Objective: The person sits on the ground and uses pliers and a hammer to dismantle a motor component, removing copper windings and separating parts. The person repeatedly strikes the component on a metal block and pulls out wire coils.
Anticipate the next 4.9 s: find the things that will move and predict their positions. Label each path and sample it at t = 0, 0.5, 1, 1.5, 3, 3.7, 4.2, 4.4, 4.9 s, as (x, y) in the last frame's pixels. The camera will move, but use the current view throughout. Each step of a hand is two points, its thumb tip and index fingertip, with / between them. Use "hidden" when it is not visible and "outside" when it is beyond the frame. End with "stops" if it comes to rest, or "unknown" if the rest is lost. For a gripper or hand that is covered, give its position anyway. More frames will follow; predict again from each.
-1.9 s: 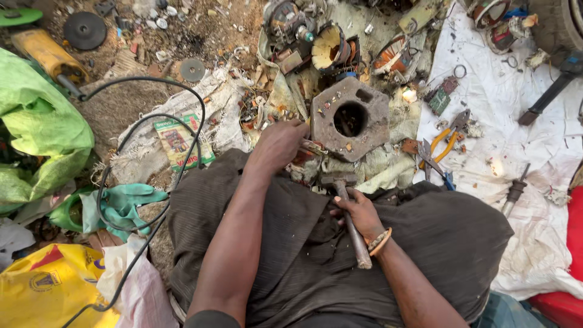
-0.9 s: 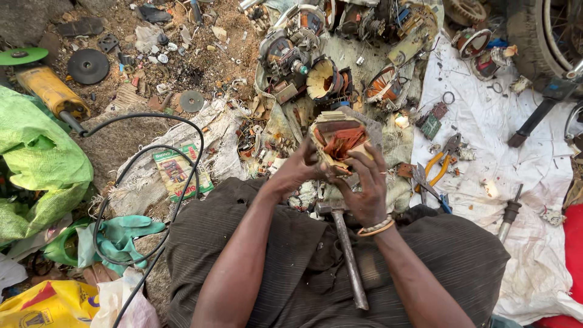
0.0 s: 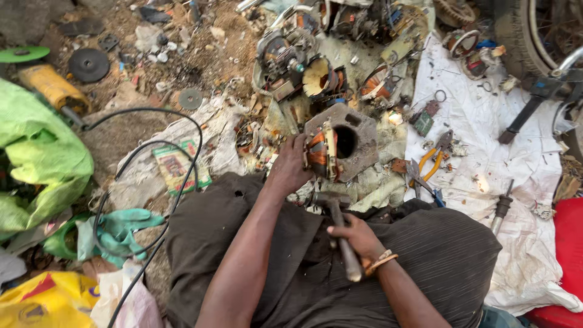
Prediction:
metal-handled hammer: (340, 230) (406, 201) (366, 184) (353, 191) (337, 246) stops
left hand: (311, 174)/(304, 132) (315, 172)/(303, 132) (314, 172)/(306, 130) (311, 170)/(308, 127) (325, 162)/(314, 125) (333, 158)/(312, 127) (332, 168)/(321, 132) (320, 138)/(313, 118) (321, 148)/(316, 131)
right hand: (328, 228)/(341, 217) (389, 232)/(416, 194) (362, 203)/(380, 167) (345, 197)/(357, 173) (343, 199)/(364, 179) (333, 164)/(333, 163) (343, 151)/(336, 154) (339, 154)/(337, 153) (321, 159)/(336, 146)

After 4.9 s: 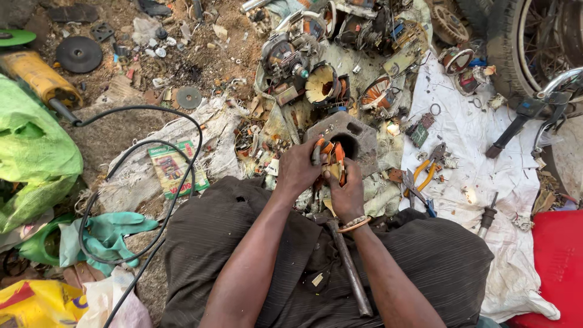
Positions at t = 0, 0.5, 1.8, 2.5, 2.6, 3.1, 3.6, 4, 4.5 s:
metal-handled hammer: (346, 257) (346, 257) (346, 257) (346, 257) (346, 257) (346, 257) (345, 262) (357, 257) (341, 201)
copper-wound plastic yoke assembly: (332, 162) (345, 169) (391, 184) (343, 176) (342, 173) (335, 168) (310, 169) stops
left hand: (325, 158)/(320, 141) (281, 141)/(274, 139) (296, 172)/(281, 159) (328, 171)/(323, 166) (323, 169)/(318, 162) (312, 158)/(313, 156) (290, 170)/(297, 159) (287, 165)/(294, 159) (289, 166)/(294, 164)
right hand: (325, 170)/(340, 157) (353, 181)/(359, 168) (418, 183)/(404, 170) (343, 181)/(351, 167) (344, 180)/(351, 168) (335, 185)/(346, 171) (330, 253)/(343, 235) (347, 243)/(353, 218) (334, 212)/(349, 181)

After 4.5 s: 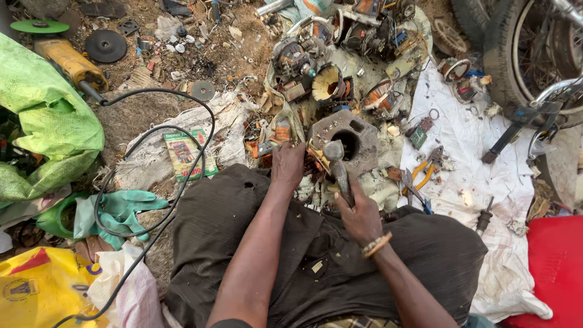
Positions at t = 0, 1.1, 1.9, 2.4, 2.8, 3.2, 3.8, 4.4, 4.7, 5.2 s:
metal-handled hammer: (343, 182) (352, 185) (360, 215) stops
copper-wound plastic yoke assembly: (315, 159) (315, 168) (331, 158) (340, 158) hidden hidden hidden hidden hidden hidden
large saddle-shaped copper coil: hidden hidden hidden (373, 161) (388, 160) (357, 168) (406, 137) (390, 142) (386, 143) (382, 153)
left hand: (296, 155)/(301, 154) (296, 156)/(302, 144) (330, 164)/(333, 145) (329, 164)/(321, 168) (327, 169)/(320, 145) (347, 161)/(350, 158) (342, 154)/(338, 140) (344, 167)/(342, 153) (340, 166)/(340, 159) (325, 138)/(322, 132)
right hand: (336, 194)/(351, 167) (345, 196)/(355, 182) (340, 195)/(354, 174) (377, 171)/(372, 168) (397, 171)/(392, 166) (386, 168)/(384, 162) (392, 149)/(410, 131) (381, 139)/(378, 149) (378, 144)/(375, 152) (371, 148)/(375, 146)

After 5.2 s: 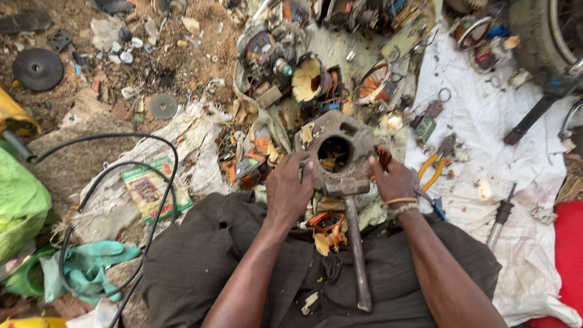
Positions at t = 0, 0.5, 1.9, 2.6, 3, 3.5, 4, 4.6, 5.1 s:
large saddle-shaped copper coil: (383, 158) (387, 141) (412, 160) (406, 174) (407, 151) outside hidden hidden hidden
handful of broken plastic pieces: hidden hidden hidden hidden hidden hidden (354, 188) (406, 213) (385, 243)
left hand: (310, 163)/(306, 154) (339, 160)/(340, 162) (312, 141)/(302, 135) (301, 158)/(294, 158) (298, 170)/(292, 164) (304, 151)/(293, 145) (353, 213)/(343, 172) (325, 195)/(310, 194) (327, 298)/(313, 285)
right hand: (368, 154)/(374, 147) (377, 147)/(373, 159) (424, 156)/(410, 152) (437, 171)/(414, 154) (438, 150)/(421, 138) (292, 195)/(299, 161) (374, 183)/(370, 175) (431, 211)/(410, 188) (397, 212)/(372, 211)

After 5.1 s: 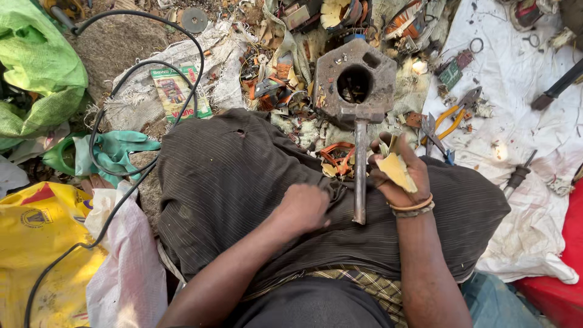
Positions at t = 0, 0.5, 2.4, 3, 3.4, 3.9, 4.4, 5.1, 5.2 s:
smaller bent copper coil: (338, 156) (338, 156) (338, 156) (337, 115) (357, 118) hidden hidden hidden hidden
handful of broken plastic pieces: (394, 167) (354, 166) hidden hidden hidden hidden hidden hidden hidden
cream plastic shards: (330, 169) (330, 169) (330, 169) (330, 169) (330, 169) hidden hidden (410, 98) (412, 92)
left hand: (328, 219)/(316, 206) (345, 184)/(345, 154) (271, 63)/(268, 60) (297, 79)/(296, 78) (335, 118)/(323, 90) (308, 100)/(305, 91) (291, 62)/(288, 59) (344, 150)/(361, 139) (340, 147)/(353, 140)
right hand: (411, 136)/(385, 135) (383, 144)/(346, 144) (464, 42)/outside (345, 112)/(341, 104) (379, 115)/(376, 105) (234, 176)/(236, 148) (341, 158)/(340, 154) (429, 113)/(431, 95) (428, 112)/(432, 94)

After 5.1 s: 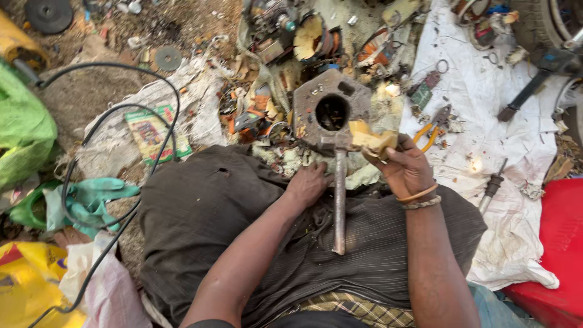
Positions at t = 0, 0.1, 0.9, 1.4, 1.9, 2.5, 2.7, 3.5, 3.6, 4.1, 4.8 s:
left hand: (319, 183)/(334, 171) (315, 181)/(327, 172) (295, 150)/(307, 141) (320, 176)/(329, 155) (197, 96)/(198, 94) (147, 86)/(147, 86) (163, 81)/(163, 79) (234, 80)/(236, 76) (252, 87)/(253, 81) (234, 85)/(224, 79) (191, 70)/(188, 67)
right hand: (390, 150)/(390, 133) (390, 149)/(391, 132) outside (339, 147)/(319, 149) outside (285, 130)/(280, 118) (289, 130)/(291, 128) (303, 123)/(301, 114) (309, 124)/(307, 113) outside (257, 124)/(252, 119)

